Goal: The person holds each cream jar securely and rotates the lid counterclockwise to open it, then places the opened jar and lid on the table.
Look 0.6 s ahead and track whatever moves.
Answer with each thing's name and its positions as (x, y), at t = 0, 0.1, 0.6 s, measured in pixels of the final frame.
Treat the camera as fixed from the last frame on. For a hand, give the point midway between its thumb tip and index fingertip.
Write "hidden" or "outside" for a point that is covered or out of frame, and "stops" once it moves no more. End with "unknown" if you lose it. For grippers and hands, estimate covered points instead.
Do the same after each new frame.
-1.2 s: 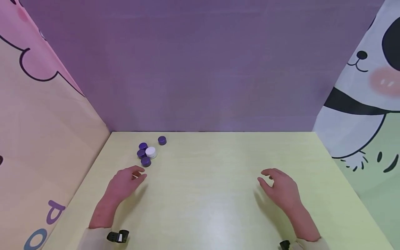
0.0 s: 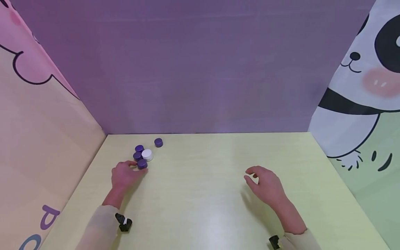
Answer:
right hand: (239, 174) (237, 174) (215, 177)

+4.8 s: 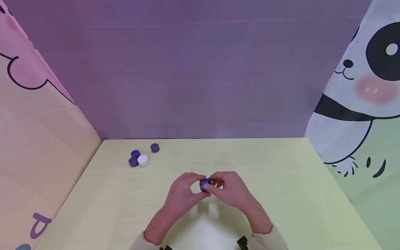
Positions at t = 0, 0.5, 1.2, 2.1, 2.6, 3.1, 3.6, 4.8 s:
right hand: (199, 183) (201, 181) (202, 185) (199, 189) (209, 186) (205, 189) (205, 183) (206, 184)

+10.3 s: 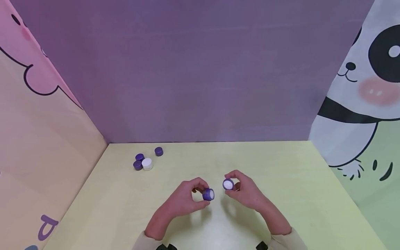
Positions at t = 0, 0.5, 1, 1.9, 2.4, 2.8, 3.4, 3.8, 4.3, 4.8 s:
small purple cream jar: (208, 194) (210, 196) (212, 198) (213, 200) (213, 200) (213, 200) (213, 200) (212, 198) (210, 201) (209, 202)
purple jar lid: (229, 185) (236, 180) (250, 172) (263, 158) stops
right hand: (219, 185) (229, 181) (241, 173) (254, 160) (257, 160) (256, 160) (256, 162) (257, 162) (256, 159) (248, 159)

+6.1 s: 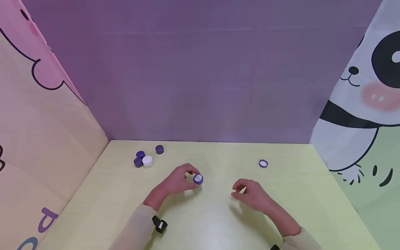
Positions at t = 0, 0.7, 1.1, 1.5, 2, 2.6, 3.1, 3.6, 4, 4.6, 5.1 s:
small purple cream jar: (198, 179) (197, 162) (195, 157) stops
left hand: (194, 179) (193, 162) (191, 157) (190, 154) (190, 155) (189, 156) (187, 148) (178, 145) (165, 148) (135, 151) (136, 162)
right hand: (226, 190) (219, 194) (218, 185) (215, 185) (217, 187) (216, 187) (216, 188) (215, 192) (212, 197) (215, 203) (215, 206)

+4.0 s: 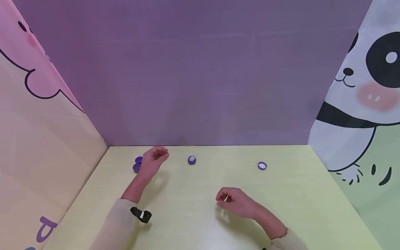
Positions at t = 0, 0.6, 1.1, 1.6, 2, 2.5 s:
left hand: (164, 152) (133, 156) (135, 167) (139, 167) (143, 165) (145, 165)
right hand: (211, 201) (214, 207) (215, 209) stops

